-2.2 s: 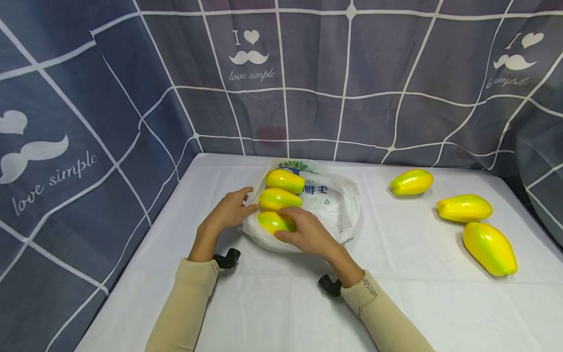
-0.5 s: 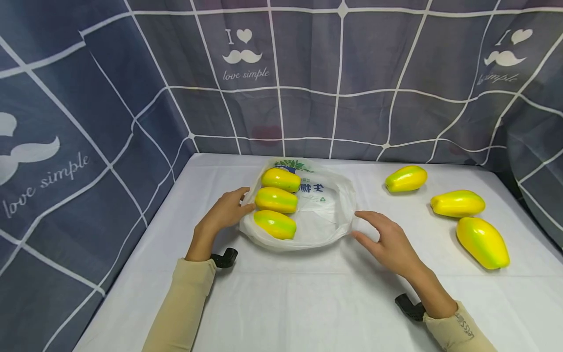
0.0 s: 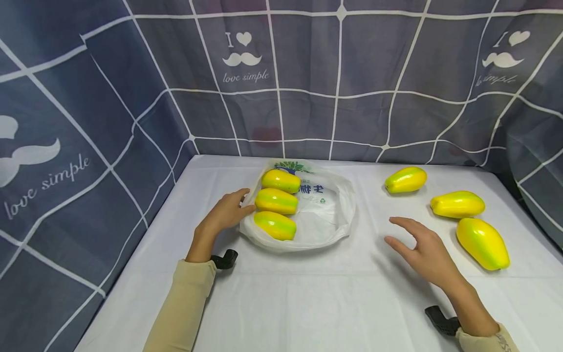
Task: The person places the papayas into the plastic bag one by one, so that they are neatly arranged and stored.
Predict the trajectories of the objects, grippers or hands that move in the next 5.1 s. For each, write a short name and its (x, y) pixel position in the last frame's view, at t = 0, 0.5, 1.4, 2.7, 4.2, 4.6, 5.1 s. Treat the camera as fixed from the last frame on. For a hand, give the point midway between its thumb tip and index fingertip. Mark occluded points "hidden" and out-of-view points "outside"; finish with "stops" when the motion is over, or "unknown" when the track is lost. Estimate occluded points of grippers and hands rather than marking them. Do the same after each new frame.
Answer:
yellow-green papaya: (482, 243) (482, 243) (482, 243) (477, 244) (473, 243) (460, 242) (435, 238)
right hand: (389, 231) (429, 231) (483, 233) (490, 239) (486, 241) (468, 241) (438, 237)

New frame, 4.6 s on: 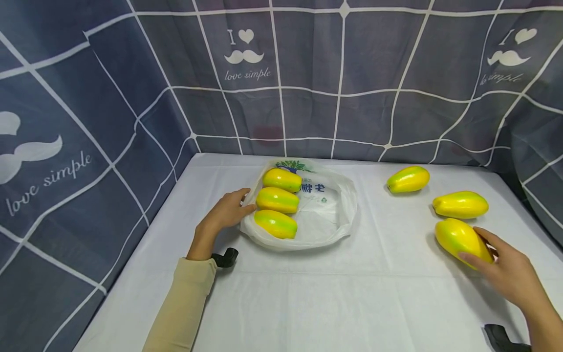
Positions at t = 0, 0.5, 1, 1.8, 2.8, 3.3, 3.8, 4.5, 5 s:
yellow-green papaya: (463, 242) (437, 239) (409, 229) (383, 217) (340, 205) (324, 190) (319, 187) stops
right hand: (471, 241) (441, 238) (416, 229) (388, 219) (346, 207) (326, 191) (321, 187) stops

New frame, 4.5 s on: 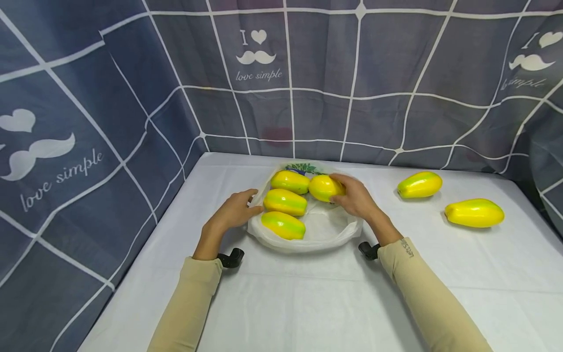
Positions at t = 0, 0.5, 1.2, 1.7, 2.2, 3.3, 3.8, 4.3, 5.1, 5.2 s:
yellow-green papaya: (420, 185) (420, 185) (420, 185) (420, 185) (420, 185) (420, 185) (420, 185) (415, 186) (409, 191) (408, 191)
right hand: (329, 187) (329, 188) (329, 187) (329, 188) (338, 189) (399, 186) (415, 183) (414, 182) (409, 185) (409, 186)

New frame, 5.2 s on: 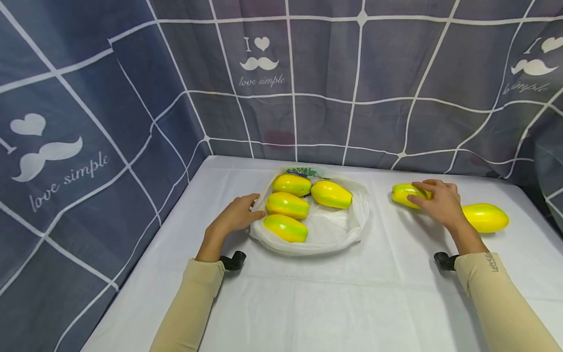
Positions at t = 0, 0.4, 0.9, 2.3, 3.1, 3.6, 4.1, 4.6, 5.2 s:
yellow-green papaya: (412, 196) (411, 198) (411, 199) (409, 204) (410, 205) (398, 199) (373, 197) (344, 204) (332, 210)
right hand: (412, 190) (412, 193) (413, 193) (411, 199) (413, 199) (402, 196) (377, 196) (348, 207) (333, 213)

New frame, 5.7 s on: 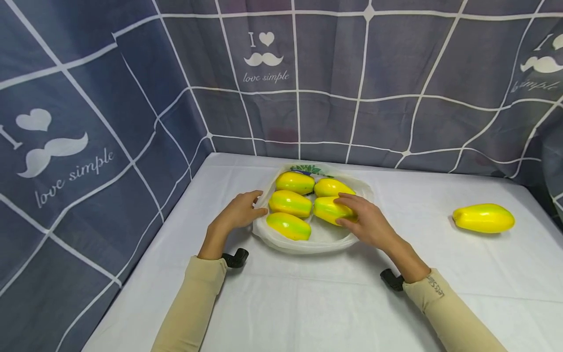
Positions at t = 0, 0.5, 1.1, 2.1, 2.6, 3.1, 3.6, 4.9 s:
right hand: (335, 213) (333, 214) (332, 214) (332, 214) (334, 213) (350, 213) (369, 216) (469, 229)

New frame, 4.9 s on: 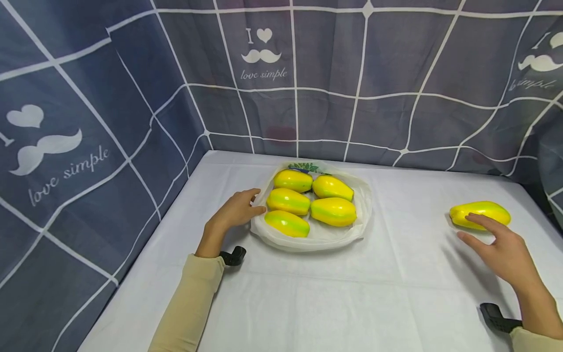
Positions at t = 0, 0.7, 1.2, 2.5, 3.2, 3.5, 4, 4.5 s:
yellow-green papaya: (480, 214) (480, 214) (477, 216) hidden (472, 223) (470, 224) (463, 224) (444, 221)
right hand: (466, 227) (479, 219) (474, 214) unknown

